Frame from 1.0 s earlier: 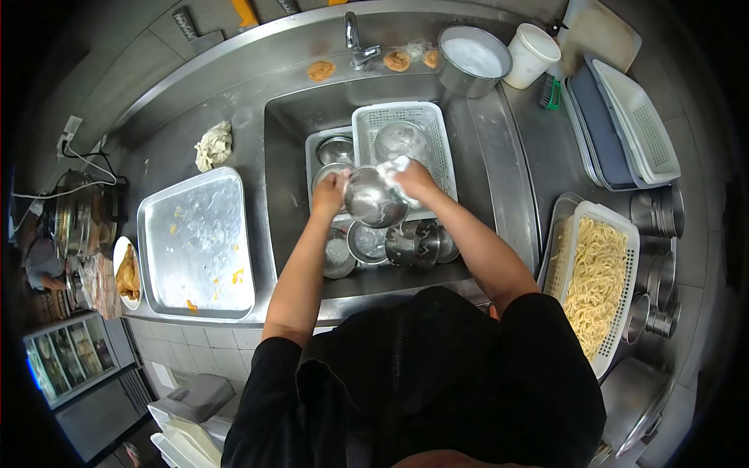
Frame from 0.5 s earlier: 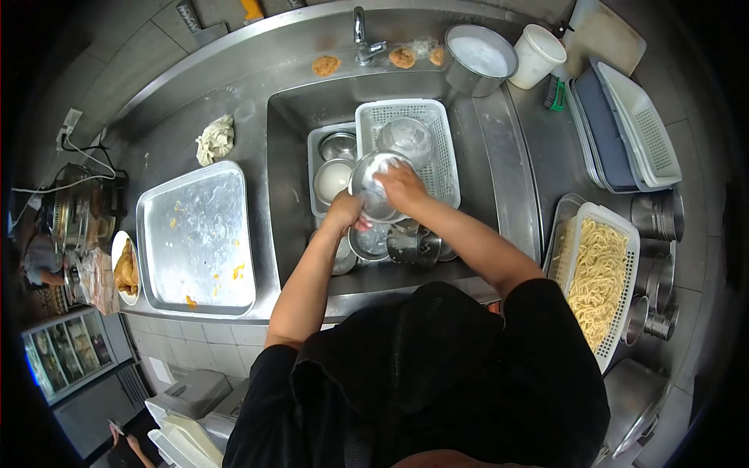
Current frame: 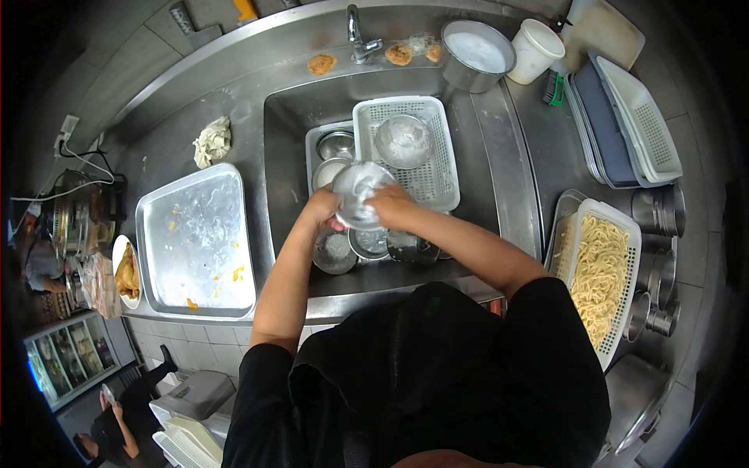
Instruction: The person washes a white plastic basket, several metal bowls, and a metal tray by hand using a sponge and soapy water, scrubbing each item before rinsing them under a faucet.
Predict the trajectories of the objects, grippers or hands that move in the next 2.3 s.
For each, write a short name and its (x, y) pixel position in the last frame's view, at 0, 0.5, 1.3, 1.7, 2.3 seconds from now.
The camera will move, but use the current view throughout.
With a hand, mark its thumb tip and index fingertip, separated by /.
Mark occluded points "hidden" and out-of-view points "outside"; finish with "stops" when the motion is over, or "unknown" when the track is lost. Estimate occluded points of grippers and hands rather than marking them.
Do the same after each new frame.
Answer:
small metal bowl: (363, 195) (378, 183) (400, 134) stops
soapy white scrubbing cloth: (367, 197) (417, 197) (483, 52) (470, 63) (443, 85)
large rectangular metal tray: (194, 242) (194, 242) (194, 242) (194, 242) (273, 194)
left hand: (349, 200)/(352, 199) (363, 187)/(365, 186) (147, 268)/(139, 276) (145, 269)/(142, 276) (217, 256)/(210, 243)
right hand: (373, 204)/(365, 198) (409, 194)/(412, 193) (486, 54)/(490, 43) (482, 65)/(485, 64) (445, 67)/(439, 69)

